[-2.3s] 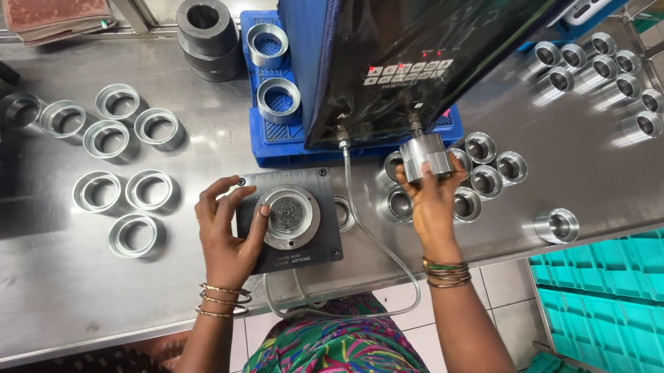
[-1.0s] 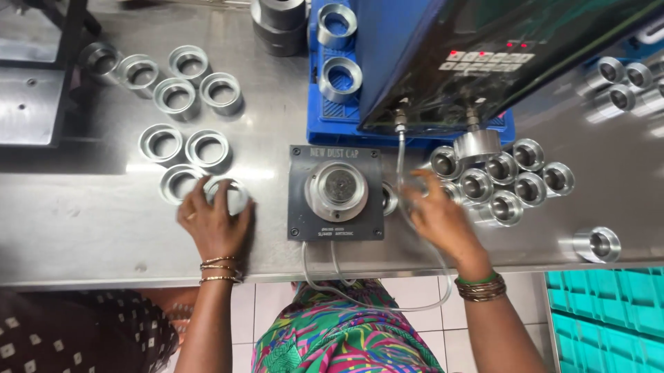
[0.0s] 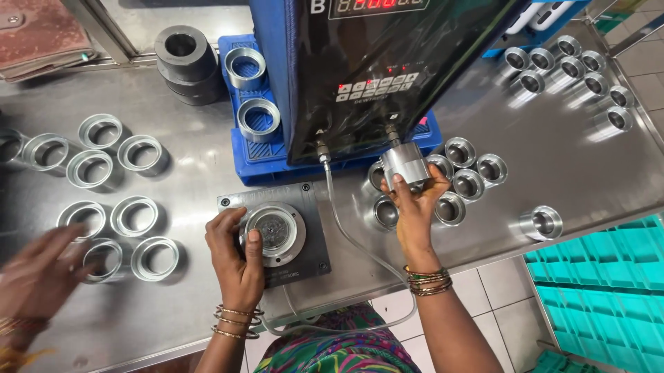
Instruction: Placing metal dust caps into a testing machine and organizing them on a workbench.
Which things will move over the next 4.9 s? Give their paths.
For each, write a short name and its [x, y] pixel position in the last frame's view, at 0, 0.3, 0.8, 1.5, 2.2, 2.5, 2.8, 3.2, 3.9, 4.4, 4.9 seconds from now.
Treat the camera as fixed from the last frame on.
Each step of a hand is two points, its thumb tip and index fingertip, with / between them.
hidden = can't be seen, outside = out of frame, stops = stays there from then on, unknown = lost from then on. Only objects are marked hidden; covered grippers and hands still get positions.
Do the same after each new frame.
steel dust cap: [271, 230] [272, 229] [279, 228] [201, 257] [101, 221] [101, 221] [101, 221] hidden hidden hidden hidden
steel dust cap: [409, 171] [405, 170] [396, 223] [284, 220] [271, 228] [271, 228] [275, 225] [222, 217] [73, 268] stops
steel dust cap: [388, 211] [388, 211] [388, 211] [388, 211] [407, 172] [404, 172] [407, 180] [299, 223] [275, 224] [276, 228] [277, 230]
steel dust cap: [410, 190] [410, 190] [410, 190] [410, 190] [410, 190] [410, 190] [410, 190] [410, 190] [410, 209] [414, 180] [410, 173]
left hand: [257, 230]/[244, 211] [258, 229]/[246, 209] [303, 242]/[270, 198] [230, 257]/[197, 238] [273, 220]/[251, 199] [272, 219]/[254, 200] [299, 239]/[263, 203] [265, 215]/[211, 185] [309, 241]/[284, 197] [298, 243]/[268, 201] [282, 230]/[269, 207]
right hand: [397, 178]/[428, 164] [408, 169]/[414, 152] [396, 220]/[410, 194] [384, 220]/[393, 206] [394, 180]/[426, 165] [433, 161]/[392, 161] [408, 176]/[422, 155] [290, 244]/[301, 187] [399, 233]/[417, 219] [405, 187]/[435, 169] [429, 164]/[402, 163]

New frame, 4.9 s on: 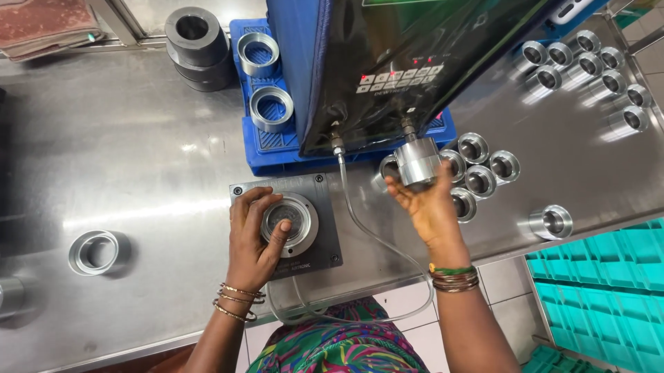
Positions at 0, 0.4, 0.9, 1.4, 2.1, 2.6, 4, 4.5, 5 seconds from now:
steel dust cap: [286, 223] [282, 223] [163, 224] [82, 221] stops
steel dust cap: [420, 169] [422, 195] [285, 219] [291, 211] [279, 220] [283, 222] [138, 235] [87, 262] [87, 262]
steel dust cap: [391, 169] [391, 169] [391, 169] [391, 169] [417, 170] [408, 166] [293, 217] [284, 219] [280, 219]
steel dust cap: [462, 205] [462, 205] [462, 205] [462, 205] [462, 205] [462, 205] [456, 203] [419, 206] [416, 166]
left hand: [292, 223]/[279, 198] [307, 237]/[281, 197] [230, 220]/[181, 195] [194, 217]/[160, 198] [275, 216]/[269, 201] [277, 215]/[272, 201] [186, 227]/[154, 211] [281, 209]/[265, 193] [275, 208]/[263, 194]
right hand: [441, 161]/[412, 159] [432, 188]/[434, 171] [271, 248]/[274, 195] [346, 196]/[353, 178] [405, 178]/[434, 163] [408, 166]/[436, 149] [415, 220]/[433, 218] [407, 210]/[425, 189] [421, 165]/[431, 155]

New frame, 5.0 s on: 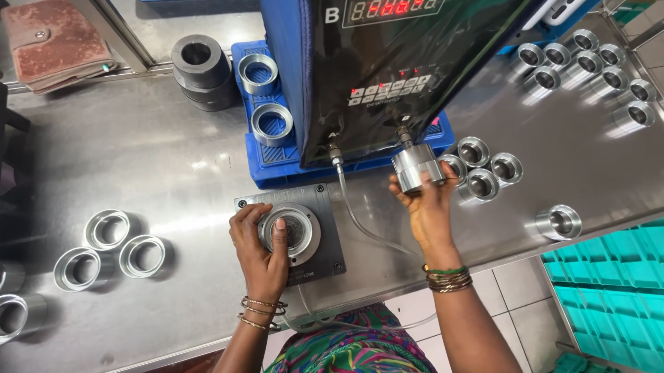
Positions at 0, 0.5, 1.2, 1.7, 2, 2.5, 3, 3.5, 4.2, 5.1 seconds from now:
steel dust cap: [287, 231] [289, 230] [240, 228] [145, 249] [107, 248] stops
steel dust cap: [419, 173] [418, 176] [419, 219] [286, 232] [294, 232] [291, 233] [290, 233] [289, 233] [295, 221] [172, 248]
steel dust cap: [481, 184] [481, 184] [481, 184] [481, 184] [481, 184] [464, 211] [422, 183] [418, 175] [423, 212] [299, 225]
left hand: [282, 221]/[269, 207] [286, 222]/[274, 209] [289, 229]/[247, 195] [183, 240]/[150, 233] [267, 232]/[250, 212] [277, 220]/[280, 208] [279, 219]/[280, 207] [278, 218]/[280, 208] [319, 238]/[289, 196] [207, 246]/[182, 230]
right hand: [424, 172]/[433, 162] [446, 161]/[405, 165] [433, 205]/[418, 194] [277, 258]/[279, 205] [423, 202]/[440, 186] [435, 232]/[467, 214] [418, 193]/[441, 175] [450, 165]/[406, 167] [436, 198]/[424, 185] [423, 199]/[437, 182]

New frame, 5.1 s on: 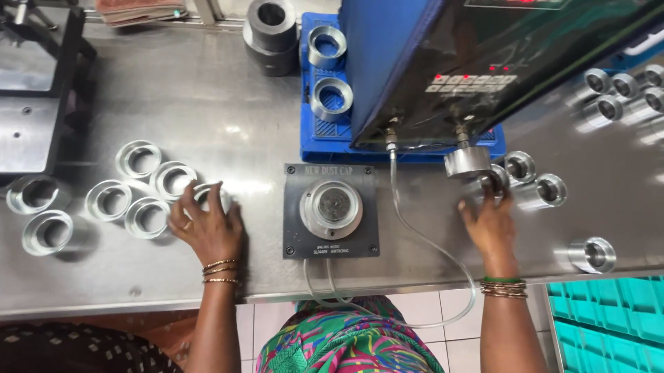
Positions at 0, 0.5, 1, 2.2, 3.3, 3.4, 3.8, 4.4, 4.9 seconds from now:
steel dust cap: [333, 204] [328, 207] [325, 205] [243, 195] [239, 181] stops
steel dust cap: [492, 180] [462, 201] [464, 175] [331, 199] [332, 205] [335, 203] [332, 201] [340, 203] [343, 201]
left hand: [243, 207]/[223, 187] [317, 186]/[314, 171] [318, 187]/[313, 174] [272, 200]/[240, 177] [318, 181]/[316, 189] [321, 179]/[316, 186] [319, 174]/[313, 183] [325, 161]/[323, 164] [322, 176]/[323, 177]
right hand: [460, 202]/[477, 188] [453, 204]/[475, 190] [481, 174]/[487, 167] [312, 221]/[327, 169] [318, 233]/[332, 173] [319, 232]/[334, 171] [314, 229]/[332, 170] [316, 222]/[340, 158] [327, 229]/[342, 170]

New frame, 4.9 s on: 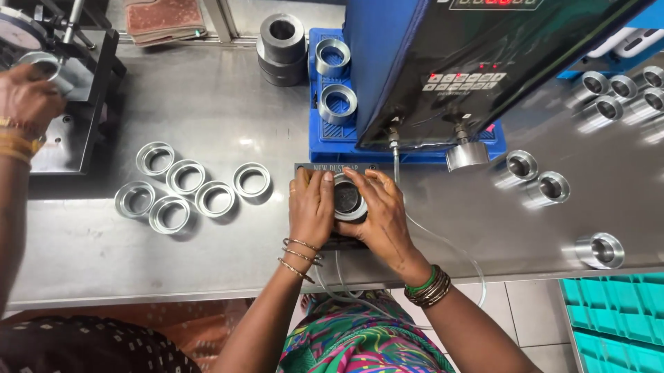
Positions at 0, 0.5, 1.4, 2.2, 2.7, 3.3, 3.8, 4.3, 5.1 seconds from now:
steel dust cap: [347, 197] [341, 201] [345, 197] [346, 194] [349, 193] [259, 223] [230, 202] stops
steel dust cap: [521, 166] [521, 166] [474, 198] [463, 172] [445, 215] [338, 197] [338, 197] [340, 199] [341, 201]
steel dust cap: [553, 188] [553, 188] [553, 188] [553, 188] [553, 188] [553, 188] [541, 199] [474, 205] [463, 170]
left hand: [328, 175]/[329, 177] [326, 182]/[324, 177] [327, 191]/[327, 180] [353, 217]/[330, 179] [357, 221]/[346, 174] [281, 235]/[260, 206] [326, 216]/[305, 179] [361, 222]/[341, 176] [343, 205]/[335, 184]
right hand: [333, 226]/[347, 169] [332, 229]/[349, 176] [463, 206]/[487, 192] [479, 168]/[475, 161] [453, 208]/[448, 192] [386, 199]/[400, 173] [510, 219]/[538, 210] [467, 205]/[492, 192] [481, 169]/[473, 162]

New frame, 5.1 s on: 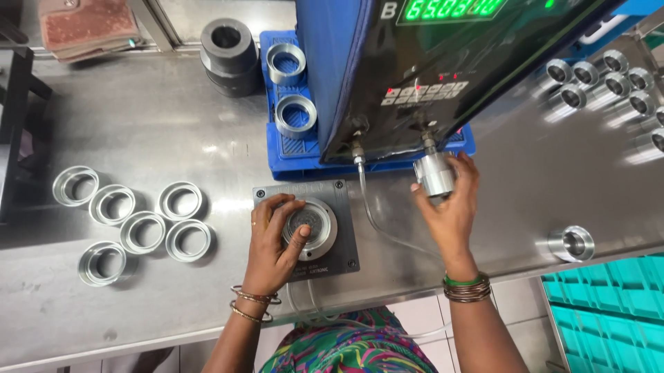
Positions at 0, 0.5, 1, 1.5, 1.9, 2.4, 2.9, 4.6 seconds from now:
steel dust cap: [306, 227] [307, 223] [233, 224] [194, 224] hidden hidden hidden hidden
steel dust cap: [435, 176] [413, 231] [296, 238] stops
steel dust cap: [575, 245] [575, 245] [575, 245] [518, 239] [386, 261] [386, 261] [386, 261] hidden
steel dust cap: [558, 70] [558, 70] [558, 70] [558, 70] [558, 70] [558, 70] [506, 151] [351, 223]
steel dust cap: [585, 74] [585, 74] [585, 74] [585, 74] [585, 74] [558, 127] [528, 137] [389, 224]
steel dust cap: [573, 96] [573, 96] [573, 96] [573, 96] [573, 96] [539, 153] [526, 166] [372, 256]
steel dust cap: [614, 61] [614, 61] [614, 61] [614, 61] [614, 61] [593, 119] [566, 133] [427, 233]
steel dust cap: [616, 84] [616, 84] [616, 84] [616, 84] [597, 111] [574, 140] [557, 165] [409, 265]
steel dust cap: [641, 104] [641, 104] [641, 104] [641, 104] [627, 134] [613, 163] [593, 168] [462, 225]
steel dust cap: [640, 79] [640, 79] [640, 79] [640, 79] [640, 79] [640, 79] [640, 79] [551, 168]
steel dust cap: outside outside outside outside outside outside outside [596, 175]
steel dust cap: outside outside outside outside outside outside outside [585, 215]
left hand: [310, 228]/[301, 204] [331, 240]/[309, 194] [256, 234]/[230, 201] [249, 220]/[224, 194] [189, 261]/[193, 236] unknown
right hand: [453, 172]/[445, 162] [413, 226]/[415, 203] [352, 216]/[358, 187] [511, 230]/[531, 221] [570, 147]/[590, 142] [535, 132]/[554, 123] [507, 164]/[519, 150] [512, 187]/[530, 177]

